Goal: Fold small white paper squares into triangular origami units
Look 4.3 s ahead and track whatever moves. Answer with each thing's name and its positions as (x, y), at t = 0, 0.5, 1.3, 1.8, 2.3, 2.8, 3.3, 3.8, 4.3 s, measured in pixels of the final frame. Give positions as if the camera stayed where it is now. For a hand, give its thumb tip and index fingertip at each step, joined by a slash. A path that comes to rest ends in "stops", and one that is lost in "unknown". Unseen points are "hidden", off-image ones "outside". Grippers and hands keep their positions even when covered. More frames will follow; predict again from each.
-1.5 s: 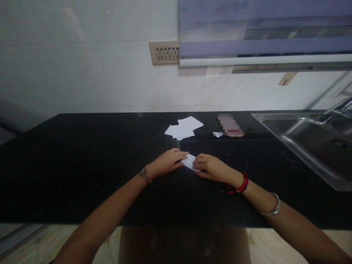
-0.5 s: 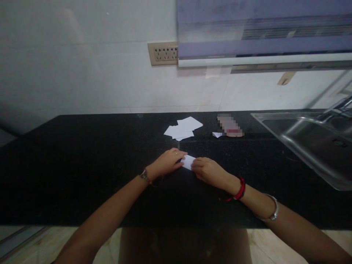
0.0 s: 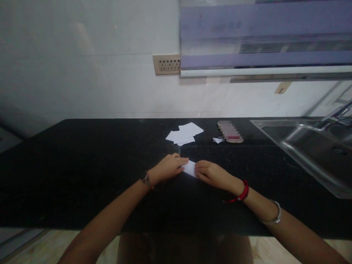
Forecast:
folded white origami paper: (190, 169) (190, 169) (190, 169) (191, 169) (191, 168) (192, 166) (197, 167) (197, 166) (193, 170)
left hand: (184, 168)/(190, 164) (183, 168)/(189, 164) (181, 167)/(187, 160) (180, 167)/(187, 161) (180, 167)/(187, 161) (186, 172)/(188, 168) (188, 175)/(194, 171) (188, 175)/(194, 170) (185, 170)/(187, 168)
right hand: (197, 174)/(194, 175) (196, 172)/(189, 166) unknown

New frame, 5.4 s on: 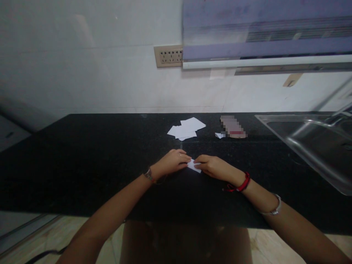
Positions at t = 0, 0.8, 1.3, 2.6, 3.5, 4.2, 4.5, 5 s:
left hand: (187, 165)/(192, 163) (188, 165)/(192, 165) (187, 163)/(190, 164) (189, 167)/(191, 163) (189, 158)/(188, 159) (190, 163)/(192, 161) stops
right hand: (202, 168)/(194, 168) (205, 166)/(192, 165) (201, 165)/(194, 165) (202, 168)/(197, 164) (200, 161)/(195, 161) (203, 160)/(200, 153) (203, 159)/(199, 156) (200, 164)/(196, 164)

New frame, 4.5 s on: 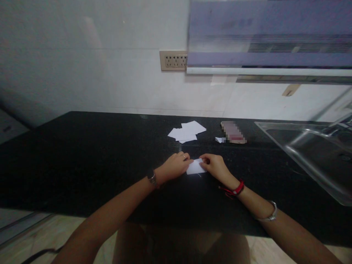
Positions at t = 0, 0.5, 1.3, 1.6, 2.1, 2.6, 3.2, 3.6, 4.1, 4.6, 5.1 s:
left hand: (190, 166)/(193, 163) (189, 166)/(193, 162) (190, 167)/(195, 163) (190, 166)/(194, 163) (189, 166)/(195, 162) (190, 166)/(195, 163) (189, 166)/(194, 162) (189, 166)/(195, 162) (188, 164)/(194, 160) (190, 165)/(185, 160) (188, 162)/(190, 162)
right hand: (203, 163)/(199, 159) (200, 167)/(196, 167) (199, 170)/(198, 173) (200, 170)/(197, 173) (201, 170)/(196, 171) (202, 171)/(196, 170) (203, 172)/(200, 173) (207, 173)/(204, 176) (205, 167)/(201, 167) (200, 167)/(195, 167) (199, 168)/(194, 167)

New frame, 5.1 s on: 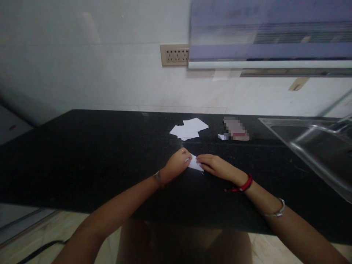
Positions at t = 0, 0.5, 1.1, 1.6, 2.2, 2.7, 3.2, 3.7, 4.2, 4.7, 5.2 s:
left hand: (190, 159)/(192, 159) (190, 163)/(195, 163) (191, 164)/(195, 165) (192, 165)/(195, 163) (190, 167)/(195, 165) (189, 169)/(193, 167) (189, 169)/(190, 166) (191, 168)/(192, 165) (191, 165)/(192, 165) (191, 161)/(191, 162) (191, 160)/(191, 158)

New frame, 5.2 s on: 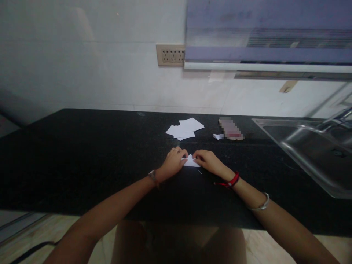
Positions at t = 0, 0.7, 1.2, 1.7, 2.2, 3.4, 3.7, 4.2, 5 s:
left hand: (187, 159)/(187, 158) (182, 164)/(186, 165) (179, 165)/(187, 165) (176, 163)/(183, 166) (177, 162)/(183, 165) (187, 159)/(186, 162) (185, 158)/(185, 158) (183, 161)/(184, 162) (183, 164)/(182, 164)

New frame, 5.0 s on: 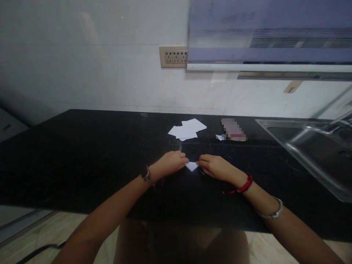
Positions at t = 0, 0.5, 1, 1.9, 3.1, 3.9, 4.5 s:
folded white origami paper: (191, 166) (192, 167) (192, 167) (190, 167) (192, 154) (193, 158) (192, 159)
left hand: (185, 165)/(184, 165) (182, 164)/(189, 165) (182, 165)/(190, 165) (176, 163)/(185, 166) (192, 154)/(188, 152) (193, 157)/(195, 158) (190, 158)/(190, 150)
right hand: (203, 168)/(197, 165) (202, 168)/(192, 164) (206, 168)/(195, 165) (204, 169)/(195, 168) (198, 159)/(195, 158) (195, 161)/(192, 157) (198, 159)/(193, 157)

